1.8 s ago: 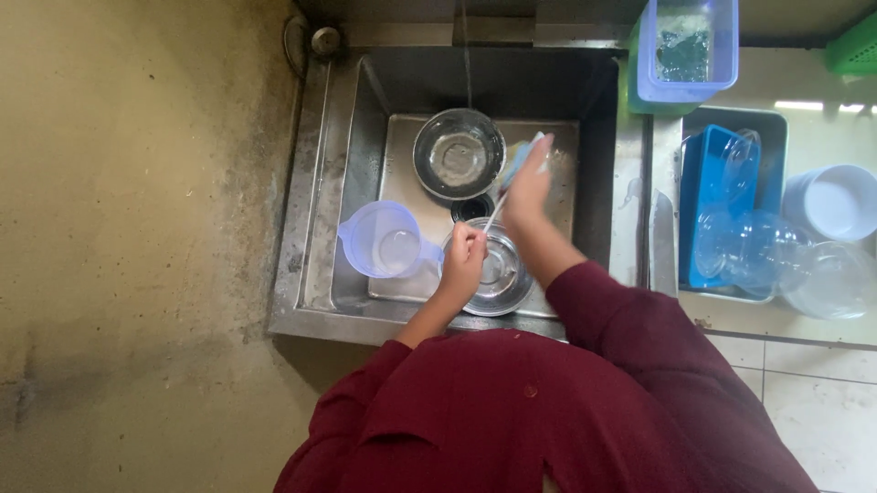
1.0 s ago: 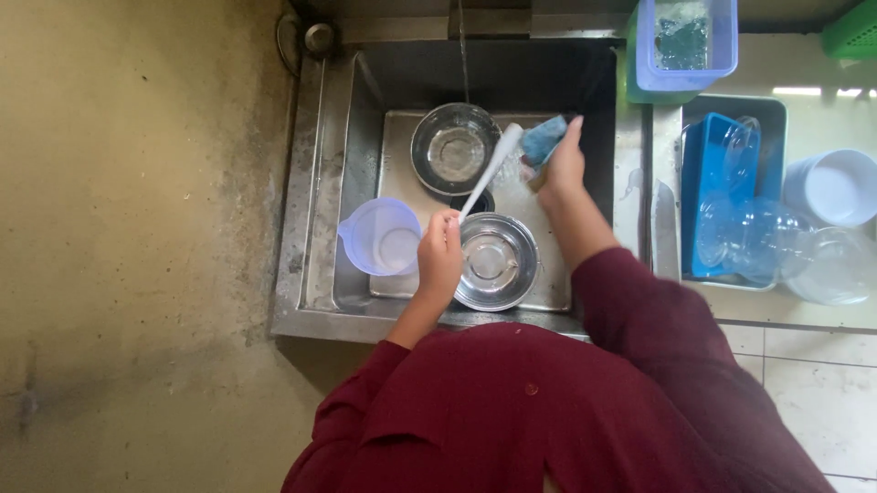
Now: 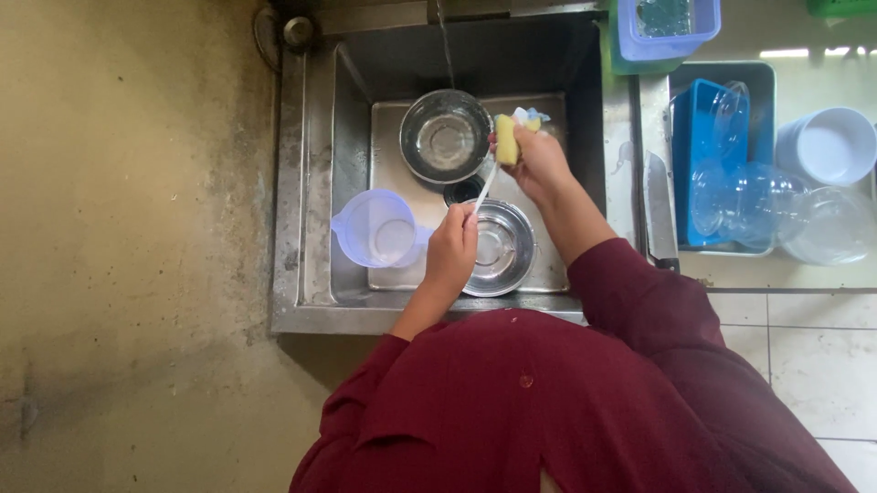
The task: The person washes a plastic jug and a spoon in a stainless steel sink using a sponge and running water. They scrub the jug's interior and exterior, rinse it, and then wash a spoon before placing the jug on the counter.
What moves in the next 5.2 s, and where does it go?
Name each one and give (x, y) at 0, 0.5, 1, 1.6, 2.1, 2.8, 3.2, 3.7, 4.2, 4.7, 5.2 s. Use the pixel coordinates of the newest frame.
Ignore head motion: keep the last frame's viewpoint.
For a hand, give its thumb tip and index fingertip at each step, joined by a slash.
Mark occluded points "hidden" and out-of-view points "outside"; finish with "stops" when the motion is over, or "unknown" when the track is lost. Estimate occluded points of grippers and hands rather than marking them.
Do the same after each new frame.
white plastic spatula spoon: (491, 178) (484, 172) (464, 165) (411, 177) (423, 190) (440, 198) (444, 195) (527, 147) (529, 187) (519, 189) (496, 207)
yellow and blue sponge: (513, 136) (495, 156) (498, 211) (516, 186) (504, 192) (513, 207) (503, 191) (506, 201) (546, 163) (555, 143) (534, 113)
left hand: (471, 217)/(474, 216) (464, 220)/(465, 219) (454, 184)/(443, 175) (372, 168)/(393, 166) (389, 189)/(406, 185) (411, 195)/(427, 196) (419, 185)/(438, 188) (495, 224)/(485, 222) (489, 240)/(481, 251) (465, 248)/(473, 252) (448, 233)/(447, 250)
right hand: (518, 123)/(515, 128) (498, 132)/(481, 141) (486, 198)/(484, 206) (503, 182)/(507, 189) (494, 167)/(497, 190) (492, 177)/(495, 200) (487, 199)/(493, 212) (506, 164)/(491, 180) (562, 128)/(548, 144) (545, 118)/(550, 131) (506, 128)/(544, 113)

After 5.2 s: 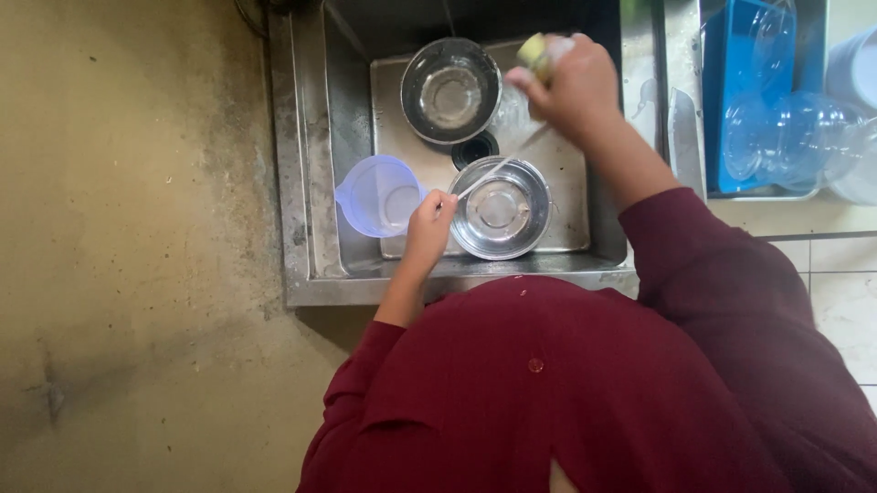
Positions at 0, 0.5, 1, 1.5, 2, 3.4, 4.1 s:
white plastic spatula spoon: (502, 164) (470, 185) (489, 153) (492, 159) (492, 149) (463, 156) (442, 110)
yellow and blue sponge: (539, 55) (500, 155) (559, 105) (525, 117) (513, 132) (561, 135) (566, 181)
left hand: (452, 196)/(451, 215) (448, 199)/(439, 203) (434, 195)/(428, 200) (464, 204)/(456, 207) (463, 206)/(457, 210) (453, 199)/(440, 200) (468, 208)/(478, 209)
right hand: (507, 75)/(550, 53) (486, 160)/(521, 165) (580, 62)/(556, 91) (524, 77)/(537, 96) (529, 82)/(496, 106) (543, 105)/(555, 121) (561, 148)/(546, 168)

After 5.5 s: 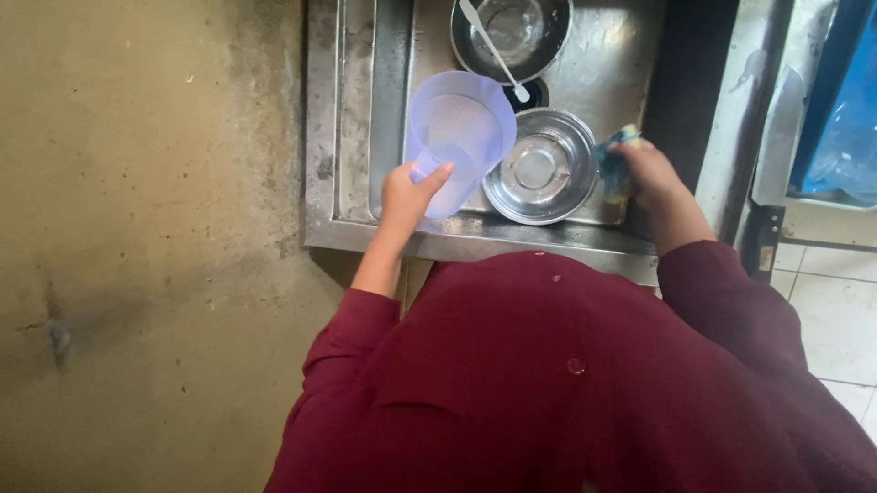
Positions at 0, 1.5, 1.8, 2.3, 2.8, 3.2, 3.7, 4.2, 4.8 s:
yellow and blue sponge: (615, 162) (666, 127) (676, 129) (519, 153) (501, 181) (542, 108) (500, 132) (464, 168) (582, 69)
translucent purple plastic jug: (458, 137) (443, 158) (450, 155) (506, 148) (493, 123) (511, 130) (489, 131) (528, 152) (461, 143)
left hand: (453, 172)/(433, 184) (512, 202)/(502, 194) (511, 198)/(487, 179) (491, 204)/(470, 179) (479, 198)/(458, 208) (524, 207)/(471, 211) (511, 207)/(459, 209) (517, 227)/(514, 225) (465, 189)/(433, 192)
right hand: (603, 140)/(617, 137) (676, 109)/(678, 109) (689, 111)/(682, 112) (549, 177)/(517, 143) (496, 197)/(483, 194) (534, 128)/(535, 99) (497, 132)/(521, 136) (457, 151)/(463, 142) (562, 48)/(567, 36)

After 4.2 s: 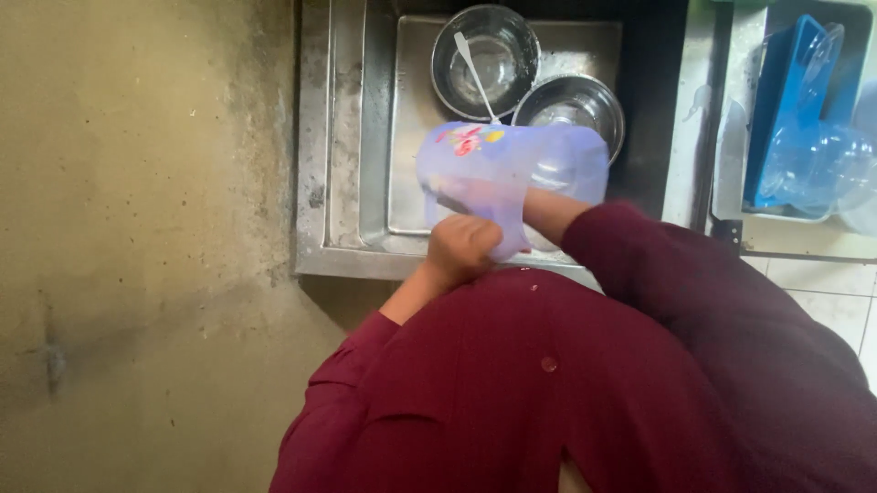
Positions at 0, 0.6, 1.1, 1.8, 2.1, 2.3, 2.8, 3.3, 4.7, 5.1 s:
yellow and blue sponge: (447, 193) (550, 103) (498, 66) (510, 78) (559, 101) (586, 79) (672, 11) outside outside outside
translucent purple plastic jug: (507, 171) (444, 172) (435, 176) (444, 176) (449, 186) (442, 193) stops
left hand: (500, 243)/(497, 242) (448, 212)/(418, 216) (446, 216)/(417, 227) (451, 217)/(422, 223) (459, 225)/(431, 224) (460, 233)/(433, 230) (457, 231)/(432, 226) (455, 232)/(427, 230) stops
right hand: (439, 176)/(444, 169) (531, 85)/(535, 75) (484, 84)/(492, 85) (505, 50)/(506, 60) (540, 96)/(540, 106) (554, 96)/(558, 110) (554, 183)/(566, 175) outside outside outside

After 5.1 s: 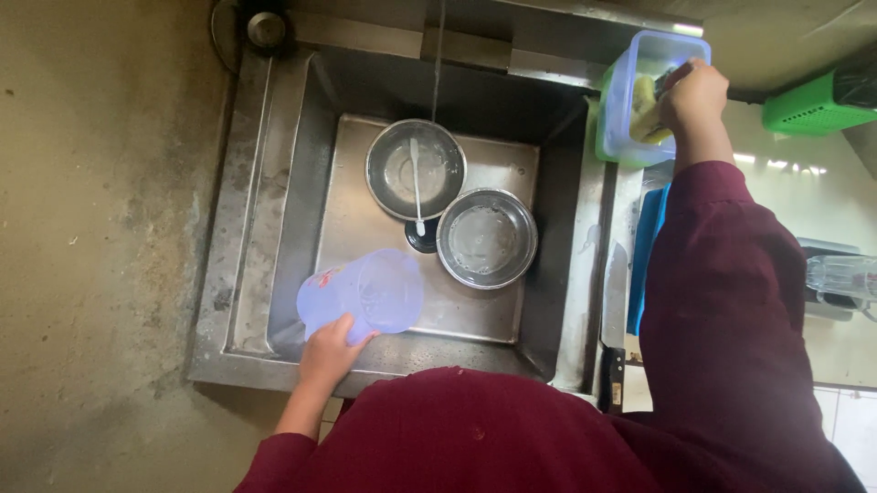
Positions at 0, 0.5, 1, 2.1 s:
right hand: (672, 92)/(665, 90) (698, 72)/(689, 76) (673, 101)/(680, 81) (658, 107)/(677, 50)

